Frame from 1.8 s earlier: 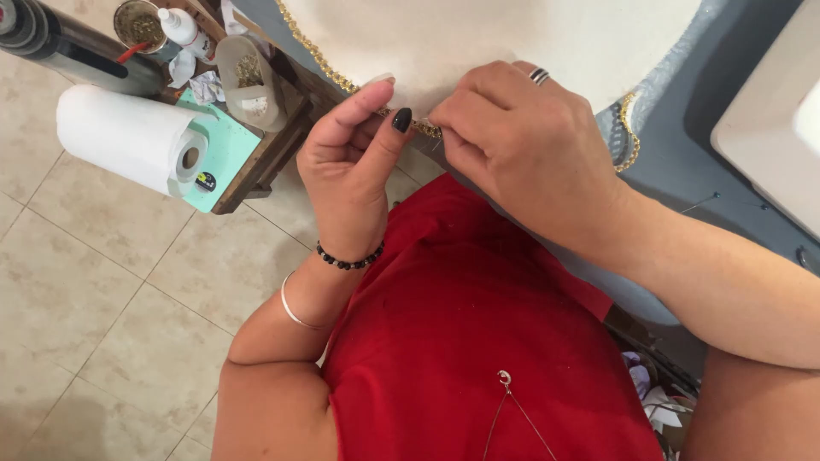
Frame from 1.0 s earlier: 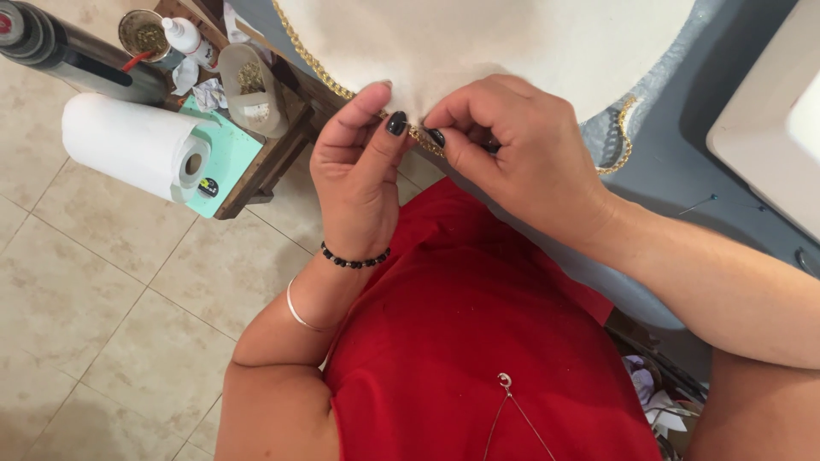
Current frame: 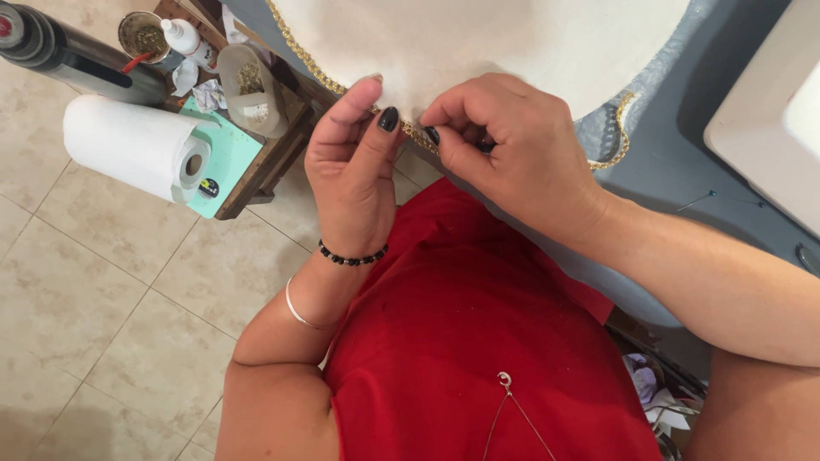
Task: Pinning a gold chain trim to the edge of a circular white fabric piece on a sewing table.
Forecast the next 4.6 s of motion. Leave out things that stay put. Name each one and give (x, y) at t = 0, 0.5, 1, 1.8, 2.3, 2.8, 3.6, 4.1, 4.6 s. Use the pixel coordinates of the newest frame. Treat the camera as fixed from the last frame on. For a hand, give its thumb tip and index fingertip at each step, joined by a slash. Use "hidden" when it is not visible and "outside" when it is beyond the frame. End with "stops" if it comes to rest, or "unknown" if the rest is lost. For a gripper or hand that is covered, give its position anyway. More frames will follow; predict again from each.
round white fabric piece: (480, 36) (480, 34) (475, 30) (459, 28) (467, 5) (515, 15) outside outside (515, 22)
gold chain trim: (413, 132) (412, 130) (401, 127) (379, 116) (380, 101) (380, 101) (375, 82) (389, 83) (424, 107)
pink-headed pin: (419, 124) (418, 122) (351, 45) stops
left hand: (390, 121)/(370, 87) (391, 124)/(369, 89) (375, 116)/(366, 84) (290, 74)/(293, 45) unknown
right hand: (447, 132)/(431, 124) (450, 130)/(433, 121) (447, 154)/(442, 110) (499, 148)/(479, 112) (663, 34)/(614, 2) (649, 110)/(592, 76) (425, 80)/(426, 86) (434, 72)/(453, 110) (497, 130)/(491, 124)

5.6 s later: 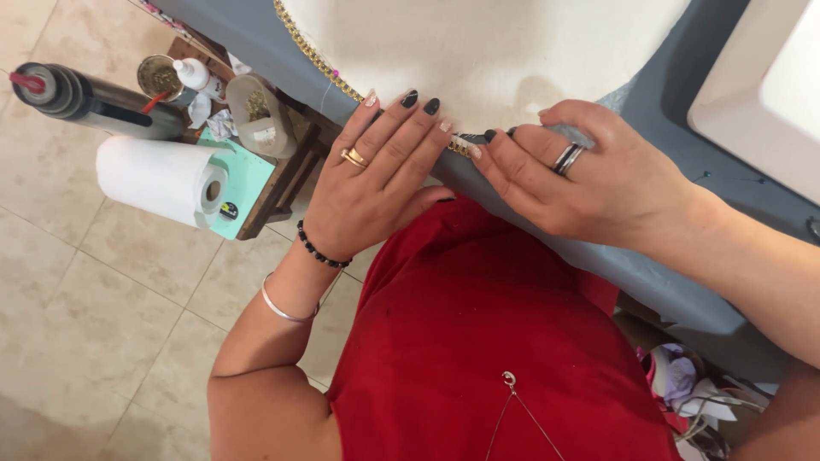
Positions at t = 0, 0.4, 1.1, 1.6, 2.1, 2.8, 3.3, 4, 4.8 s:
gold chain trim: (456, 145) (464, 143) (432, 135) (435, 136) (432, 135) (374, 113) (414, 133) stops
left hand: (460, 191)/(450, 125) (455, 190)/(445, 132) (453, 200)/(436, 148) (437, 198)/(415, 132) (434, 200)/(413, 137) (408, 186)/(381, 119) (418, 187)/(399, 112) (433, 210)/(419, 146) (437, 208)/(422, 133)
right hand: (500, 153)/(491, 152) (555, 127)/(509, 131) (476, 114)/(480, 119) (479, 113)/(475, 115) (471, 120)/(466, 121) (419, 121)/(391, 108) (441, 124)/(421, 120) (453, 117)/(461, 130) (452, 117)/(460, 133)

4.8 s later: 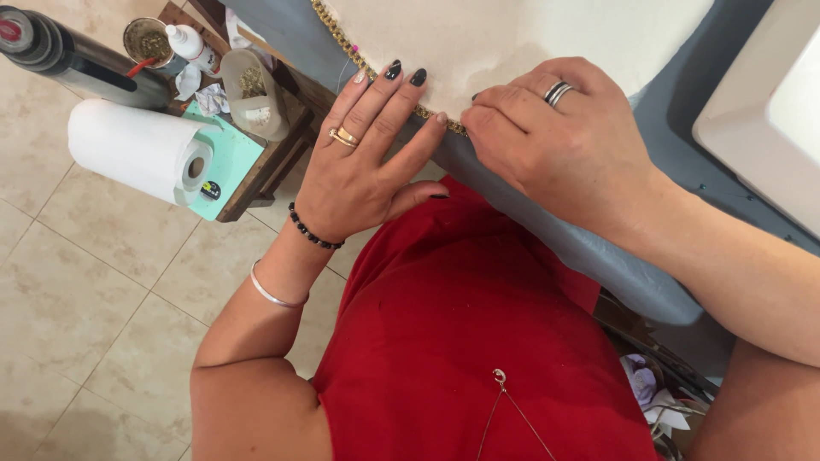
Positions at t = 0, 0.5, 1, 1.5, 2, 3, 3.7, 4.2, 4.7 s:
round white fabric piece: (512, 32) (505, 25) outside (486, 44) (485, 52) (457, 32) (484, 42) (476, 35) (476, 42)
gold chain trim: (428, 115) (460, 128) (384, 49) (454, 128) (404, 120) (409, 109) (446, 142) (426, 131) (428, 132)
teal-headed pin: hidden hidden hidden hidden hidden hidden (442, 120) (421, 119) (423, 125)
left hand: (451, 195)/(441, 119) (457, 195)/(449, 103) (469, 188)/(459, 99) (451, 192)/(443, 106) (439, 200)/(429, 117) (448, 192)/(440, 104) (450, 202)/(434, 121) (437, 193)/(412, 122) (434, 191)/(415, 113)
right hand: (477, 103)/(483, 121) (504, 99)/(502, 106) (682, 101)/(650, 111) (736, 217)/(708, 204) (711, 195)/(716, 223) (672, 229)/(682, 206) (492, 126)/(472, 115) (458, 122)/(446, 115) (455, 126)/(446, 120)

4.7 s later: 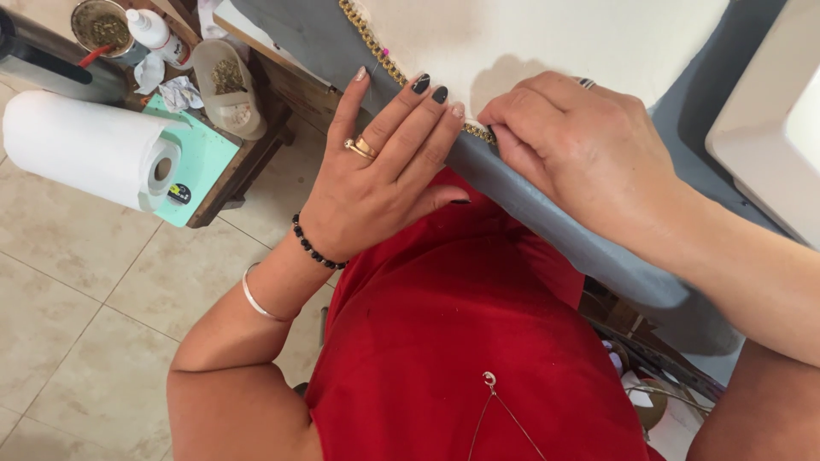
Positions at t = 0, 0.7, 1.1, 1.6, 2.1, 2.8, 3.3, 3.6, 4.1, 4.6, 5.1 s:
round white fabric piece: (532, 36) (534, 39) (535, 33) (534, 34) (540, 30) (557, 42) (562, 58) (560, 60) (549, 66) (546, 69) (549, 74)
gold chain trim: (471, 129) (466, 126) (459, 118) (458, 110) (448, 102) (444, 111) (455, 129) (452, 125) (451, 122) (466, 128) (473, 130)
teal-headed pin: (473, 122) hidden hidden hidden hidden (435, 109) stops
left hand: (477, 191)/(460, 109) (471, 189)/(452, 119) (471, 184)/(444, 134) (472, 195)/(448, 138) (471, 185)/(439, 137) (441, 155)/(404, 92) (481, 166)/(488, 164) (486, 164)/(497, 158) (519, 194)/(509, 149) (560, 239)/(549, 166) (583, 232)/(556, 157)
right hand: (499, 123)/(489, 116) (493, 122)/(498, 121) (488, 114)/(488, 112) (497, 112)/(491, 110) (473, 96)/(471, 98) (503, 213)/(528, 125) (533, 185)/(537, 163) (556, 156)/(566, 167) (590, 151)/(563, 158) (587, 137)/(575, 138) (599, 119)/(590, 129)

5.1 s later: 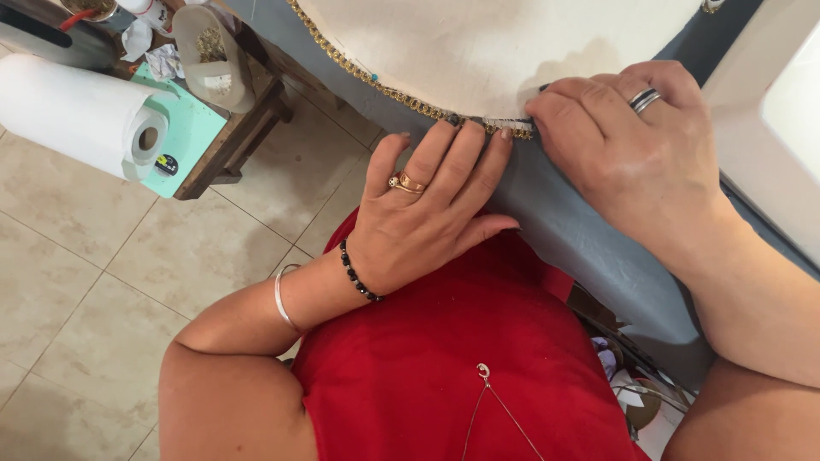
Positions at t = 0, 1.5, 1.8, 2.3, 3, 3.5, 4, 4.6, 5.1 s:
gold chain trim: (413, 102) (426, 109) (415, 106) (457, 119) (438, 117) (445, 119) (473, 122) (372, 79) (369, 79)
left hand: (527, 218)/(500, 134) (532, 222)/(502, 133) (490, 204)/(449, 142) (462, 186)/(437, 103) (452, 191)/(429, 126) (458, 186)/(431, 122) (480, 197)/(461, 107) (499, 191)/(483, 106) (501, 189)/(481, 105)
right hand: (549, 94)/(540, 105) (556, 113)/(517, 108) (547, 120)/(501, 115) (531, 127)/(478, 106) (511, 122)/(477, 117) (522, 120)/(479, 115) (547, 117)/(500, 106) (510, 126)/(497, 124) (496, 126)/(492, 121)

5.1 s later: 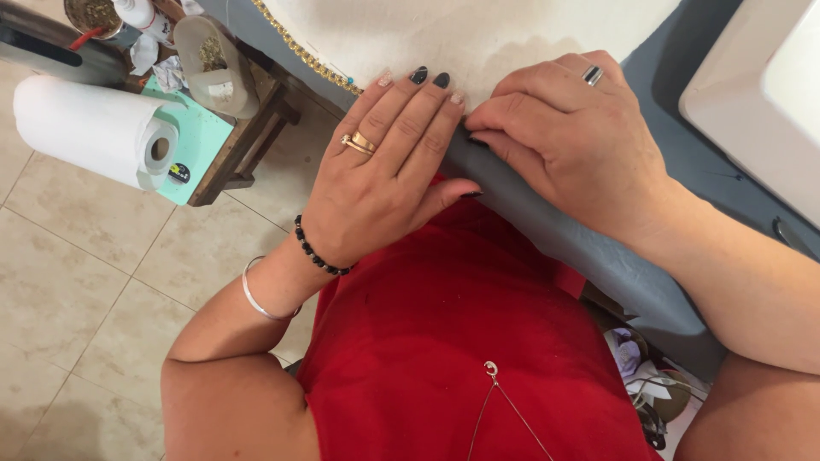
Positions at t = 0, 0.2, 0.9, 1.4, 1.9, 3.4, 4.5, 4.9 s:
gold chain trim: (343, 83) (345, 84) (477, 118) (475, 119) (474, 122) (415, 114) (449, 118) (455, 118)
left hand: (483, 187)/(459, 102) (482, 188)/(459, 102) (486, 183)/(465, 102) (483, 186)/(462, 105) (482, 182)/(465, 103) (460, 180)/(422, 129) (454, 186)/(434, 114) (458, 183)/(440, 104)
right hand: (477, 122)/(474, 117) (479, 126)/(474, 122) (505, 107)/(508, 119) (503, 98)/(514, 120) (502, 105)/(512, 124) (484, 115)/(477, 120) (500, 106)/(476, 133) (483, 109)/(480, 114)

